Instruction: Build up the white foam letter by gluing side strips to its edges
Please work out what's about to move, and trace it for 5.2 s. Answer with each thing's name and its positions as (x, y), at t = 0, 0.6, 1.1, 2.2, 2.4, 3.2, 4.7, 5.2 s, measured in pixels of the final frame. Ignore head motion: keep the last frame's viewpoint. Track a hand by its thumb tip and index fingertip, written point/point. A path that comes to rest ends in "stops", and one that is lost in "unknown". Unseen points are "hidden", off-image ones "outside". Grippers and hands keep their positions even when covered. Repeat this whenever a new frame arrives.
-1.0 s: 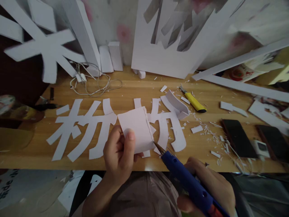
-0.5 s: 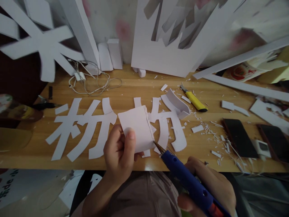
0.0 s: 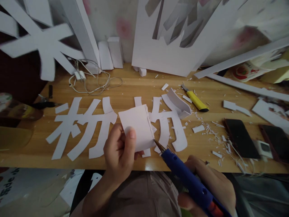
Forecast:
small white foam side strip: (137, 128) (140, 126) (139, 122) (118, 122) (121, 123) (128, 123) (131, 124) (131, 125)
blue hot glue gun: (190, 182) (191, 179) (203, 163) (215, 132) stops
left hand: (133, 128)/(134, 136) (135, 124)/(134, 137) (132, 119)/(134, 128) (116, 122)/(112, 128) (120, 124)/(117, 128) (127, 123)/(124, 131) (129, 125)/(129, 130) (130, 126)/(128, 132)
right hand: (178, 205)/(185, 180) (185, 201)/(189, 182) (192, 163)/(191, 159) unknown

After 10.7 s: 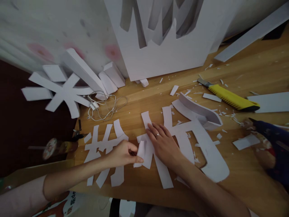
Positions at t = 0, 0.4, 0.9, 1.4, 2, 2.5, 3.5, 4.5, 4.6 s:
left hand: (144, 162)/(135, 162) (144, 161)/(132, 161) (144, 162)/(133, 162) (143, 162)/(133, 162) (143, 161)/(129, 159) stops

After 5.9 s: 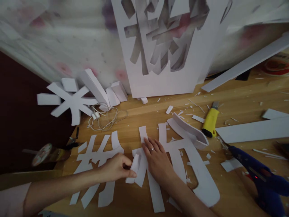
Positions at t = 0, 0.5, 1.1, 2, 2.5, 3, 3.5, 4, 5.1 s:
left hand: (136, 176)/(125, 176) (136, 177)/(122, 175) (137, 177)/(122, 174) (136, 176)/(124, 176) (137, 177)/(124, 176) (138, 177)/(124, 176) (137, 177)/(125, 177) (135, 168)/(131, 175) (143, 178)/(138, 168)
right hand: (148, 153)/(142, 144) (148, 152)/(142, 144) (149, 153)/(142, 145) (148, 153)/(142, 145) (150, 153)/(142, 145) (154, 153)/(143, 147) (153, 151)/(144, 147) (155, 157)/(141, 151) (154, 156)/(142, 152)

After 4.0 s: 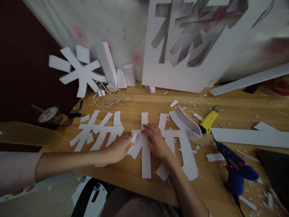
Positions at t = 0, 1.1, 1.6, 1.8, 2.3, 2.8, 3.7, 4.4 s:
small white foam side strip: (134, 140) (136, 144) stops
left hand: (133, 143)/(129, 147) (138, 153)/(135, 144) (137, 152)/(133, 145) (137, 152)/(133, 145) (138, 152)/(135, 144) stops

